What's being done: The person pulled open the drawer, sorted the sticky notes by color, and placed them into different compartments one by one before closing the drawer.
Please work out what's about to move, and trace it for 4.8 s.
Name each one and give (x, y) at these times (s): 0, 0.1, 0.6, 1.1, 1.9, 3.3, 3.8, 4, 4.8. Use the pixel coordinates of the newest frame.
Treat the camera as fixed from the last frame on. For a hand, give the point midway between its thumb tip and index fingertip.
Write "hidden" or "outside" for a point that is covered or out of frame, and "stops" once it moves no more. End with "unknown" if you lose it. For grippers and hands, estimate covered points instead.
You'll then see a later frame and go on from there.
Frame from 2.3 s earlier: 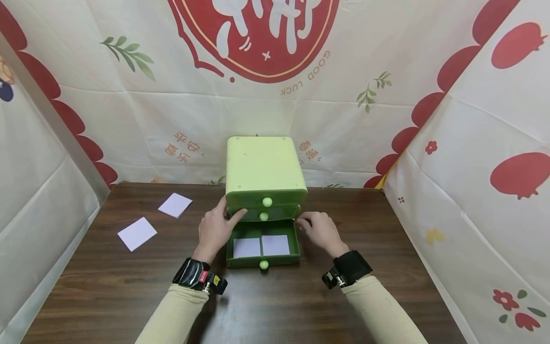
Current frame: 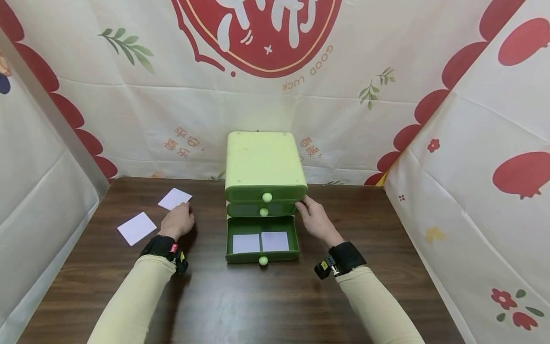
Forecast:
lavender sticky note pad: (174, 199) (176, 199) (187, 206) (194, 215) (194, 226) (220, 234) (242, 238) (246, 240) (249, 242)
left hand: (199, 210) (199, 211) (202, 210) (201, 215) (200, 219) (235, 217) (259, 224) (263, 227) (262, 233)

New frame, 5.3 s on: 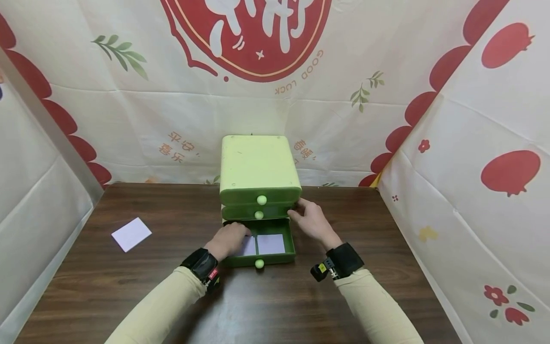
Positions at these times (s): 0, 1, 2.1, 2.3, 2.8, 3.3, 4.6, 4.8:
lavender sticky note pad: (132, 234) (132, 234) (132, 234) (132, 234) (114, 236) (149, 231) (164, 249) (167, 250)
left hand: (255, 239) (254, 241) (196, 228) (183, 226) (155, 228) (155, 232) (170, 238) (175, 237)

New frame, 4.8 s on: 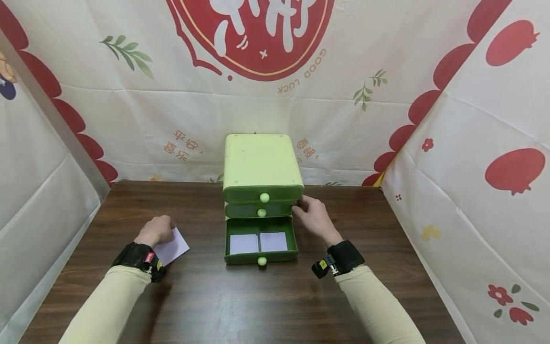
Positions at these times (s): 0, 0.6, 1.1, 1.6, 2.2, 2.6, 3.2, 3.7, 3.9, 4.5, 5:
lavender sticky note pad: (172, 247) (183, 240) (205, 232) (236, 235) (248, 242) (248, 243) (243, 241) stops
left hand: (179, 234) (193, 224) (218, 215) (251, 219) (262, 231) (261, 234) (254, 231) (228, 209) (231, 199) (245, 192) (245, 192)
right hand: (300, 202) (301, 201) (300, 201) (300, 201) (301, 202) (301, 201) (304, 202) (299, 236) (284, 259) (270, 272) (269, 264)

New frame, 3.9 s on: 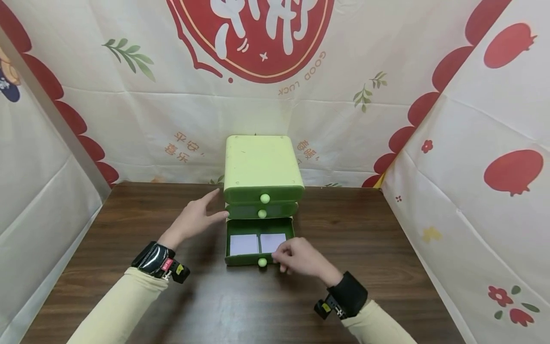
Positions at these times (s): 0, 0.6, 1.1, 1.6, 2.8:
green drawer with round knob: (261, 244) (261, 243) (260, 240) (260, 236) (259, 226)
left hand: (232, 200) (245, 194) (246, 194) (244, 193) (237, 197)
right hand: (284, 260) (270, 273) (269, 265) (267, 257) (266, 237)

